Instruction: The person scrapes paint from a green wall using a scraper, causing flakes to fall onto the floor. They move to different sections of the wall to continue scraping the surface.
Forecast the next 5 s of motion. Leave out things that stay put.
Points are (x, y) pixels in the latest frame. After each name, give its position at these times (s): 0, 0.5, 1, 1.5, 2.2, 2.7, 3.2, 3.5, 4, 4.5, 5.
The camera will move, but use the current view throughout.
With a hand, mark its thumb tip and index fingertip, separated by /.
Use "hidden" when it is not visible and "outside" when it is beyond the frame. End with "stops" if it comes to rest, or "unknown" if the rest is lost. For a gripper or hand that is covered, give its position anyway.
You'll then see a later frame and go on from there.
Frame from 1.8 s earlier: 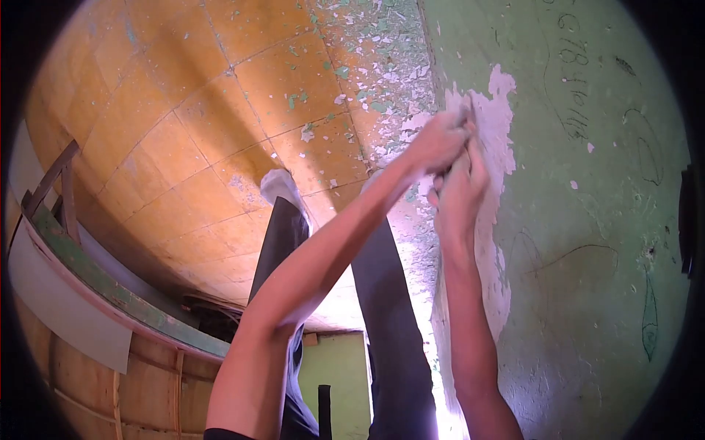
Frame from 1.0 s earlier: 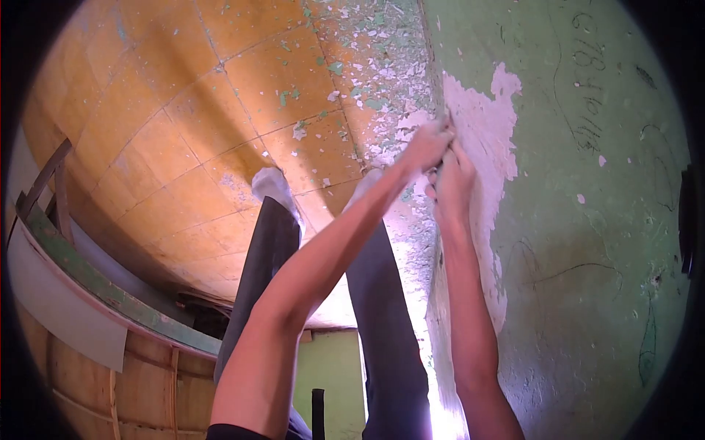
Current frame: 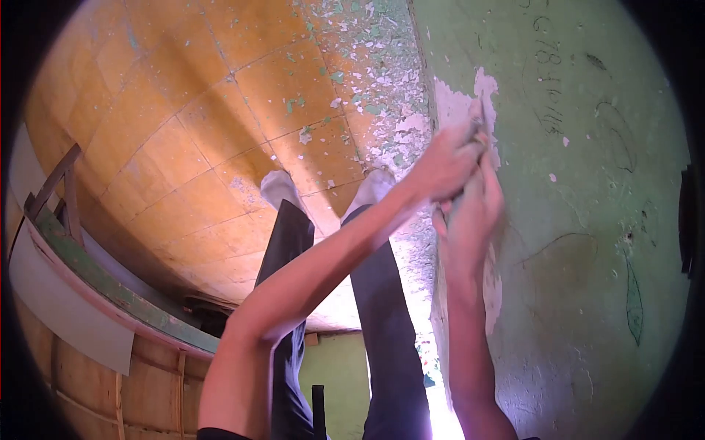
paint scraper with dark handle: (465, 185) (462, 180) (438, 149) (438, 142) (430, 125) (437, 139) (450, 185) (465, 180) (446, 141) (443, 120) (448, 145)
small gray scraping tool: (474, 131) (471, 119) (450, 102) (450, 95) (433, 87) (443, 97) (445, 137) (472, 122) (454, 92) (446, 76) (456, 94)
left hand: (483, 138)/(479, 141) (481, 127)/(480, 129) (463, 113)/(463, 118) (460, 108)/(457, 116) (445, 99)/(442, 108) (448, 101)/(448, 103) (458, 144)/(457, 128) (483, 127)/(483, 124) (467, 99)/(464, 106) (456, 91)/(452, 100) (464, 102)/(462, 111)
right hand: (480, 168)/(473, 142) (474, 153)/(464, 124) (445, 136)/(448, 113) (446, 126)/(441, 105) (435, 113)/(432, 94) (439, 111)/(433, 98) (453, 173)/(455, 146) (471, 160)/(474, 130) (450, 122)/(451, 103) (440, 105)/(441, 87) (449, 120)/(451, 97)

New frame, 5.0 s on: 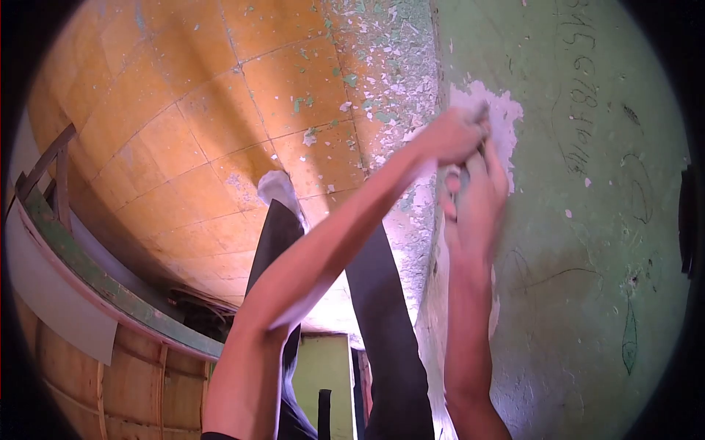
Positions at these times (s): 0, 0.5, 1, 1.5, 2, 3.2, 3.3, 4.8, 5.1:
paint scraper with dark handle: (467, 167) (462, 149) (448, 129) (447, 134) (431, 119) (483, 318) (479, 318) (479, 249) (485, 246)
small gray scraping tool: (478, 114) (471, 106) (451, 93) (452, 94) (439, 90) (506, 253) (505, 253) (486, 221) (492, 233)
left hand: (486, 123)/(482, 132) (475, 117)/(470, 126) (462, 107)/(464, 114) (457, 109)/(457, 113) (443, 104)/(444, 104) (507, 277)/(509, 262) (509, 273)/(514, 253) (479, 223)/(500, 185) (483, 228)/(509, 179)
right hand: (473, 144)/(475, 119) (468, 140)/(468, 116) (450, 120)/(455, 100) (450, 121)/(449, 101) (435, 109)/(432, 96) (496, 305)/(504, 273) (495, 309)/(507, 274) (471, 235)/(478, 212) (472, 223)/(479, 199)

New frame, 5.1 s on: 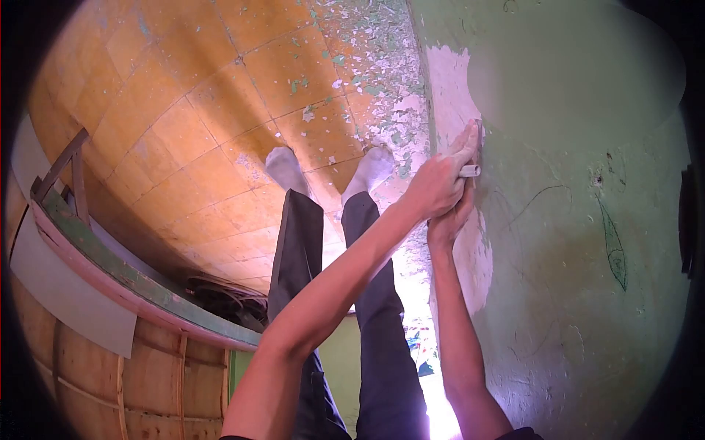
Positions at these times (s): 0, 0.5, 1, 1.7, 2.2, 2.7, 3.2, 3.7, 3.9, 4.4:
paint scraper with dark handle: (465, 187) (466, 159) (469, 159) (467, 96) (455, 115) (444, 110) (449, 125) (443, 86) (435, 85) (432, 85)
small gray scraping tool: (468, 172) (469, 139) (472, 132) hidden hidden hidden hidden (446, 52) (432, 50) (432, 49)
left hand: (459, 168)/(476, 121) (458, 145)/(473, 93) (459, 137)/(475, 86) (466, 70)/(466, 43) (466, 74)/(463, 79) (463, 71)/(465, 74) (468, 75)/(469, 68) (460, 69)/(459, 76) (457, 69)/(461, 73) (451, 69)/(454, 71)
right hand: (448, 165)/(455, 146) (450, 159)/(457, 138) (458, 138)/(461, 123) (459, 79)/(454, 69) (449, 101)/(456, 78) (445, 95)/(454, 72) (445, 97)/(454, 69) (437, 84)/(445, 61) (417, 79)/(431, 53) (423, 80)/(435, 56)

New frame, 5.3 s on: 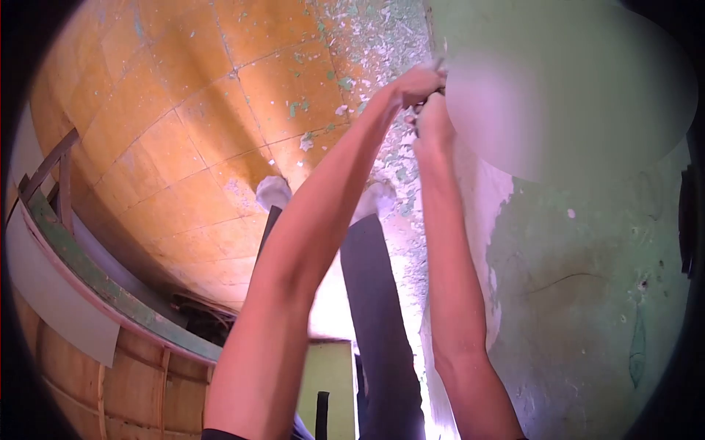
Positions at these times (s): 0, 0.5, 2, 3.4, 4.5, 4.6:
paint scraper with dark handle: (428, 103) (444, 149) hidden hidden hidden hidden
small gray scraping tool: (437, 66) hidden (175, 370) hidden hidden hidden
left hand: (455, 84)/(453, 81) (474, 97)/(474, 98) (179, 376)/(180, 370) unknown
right hand: (437, 91)/(435, 73) (449, 105)/(451, 80) (432, 413)/(447, 397) unknown

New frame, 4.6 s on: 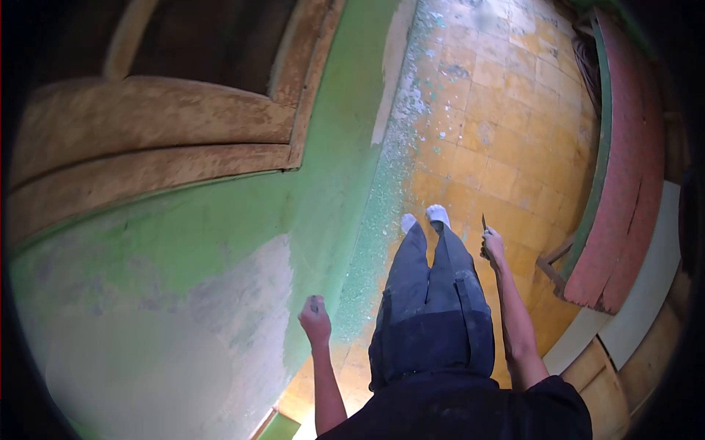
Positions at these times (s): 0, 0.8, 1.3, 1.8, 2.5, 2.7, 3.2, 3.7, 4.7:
paint scraper with dark handle: (486, 234) (378, 155) stops
small gray scraping tool: (314, 305) hidden hidden hidden hidden hidden (344, 193) (350, 190) (352, 182)
left hand: (319, 299)/(322, 301) (313, 239)/(309, 241) (307, 249)/(309, 265) (316, 251)/(308, 250) (321, 248)/(313, 238) (323, 236)/(317, 236) (349, 193)/(352, 192) (356, 186)/(353, 194) (355, 180)/(356, 186)
right hand: (484, 236)/(484, 226) (379, 152)/(378, 150) stops

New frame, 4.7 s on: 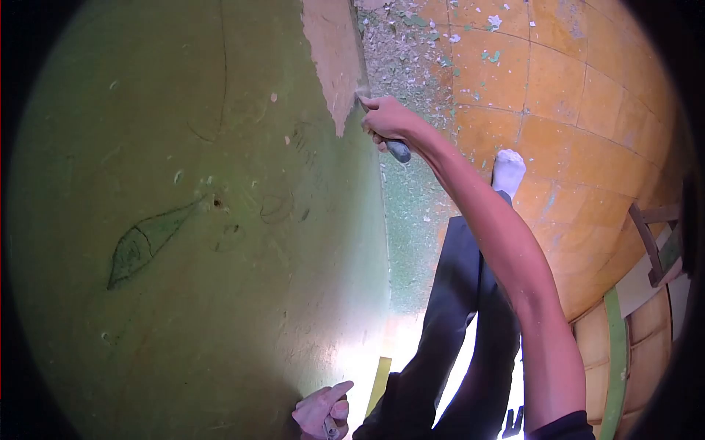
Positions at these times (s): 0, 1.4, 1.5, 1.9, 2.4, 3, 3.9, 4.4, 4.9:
paint scraper with dark handle: (382, 130) (386, 115) (389, 121) (390, 136) (378, 125) (370, 215) (358, 146) (360, 133) (356, 135)
small gray scraping tool: (332, 428) hidden hidden hidden (344, 411) stops
left hand: (337, 400)/(346, 383) (350, 389)/(350, 372) (352, 391)/(352, 374) (342, 387)/(351, 373) (348, 390)/(354, 370) (351, 379)/(355, 370) (347, 380)/(354, 370) (356, 381)/(356, 371) (346, 384)/(356, 371)
right hand: (368, 124)/(361, 103) (371, 107)/(364, 81) (374, 119)/(366, 92) (376, 127)/(363, 99) (370, 116)/(366, 92) (368, 205)/(349, 154) (355, 142)/(348, 108) (356, 127)/(345, 95) (352, 128)/(344, 99)

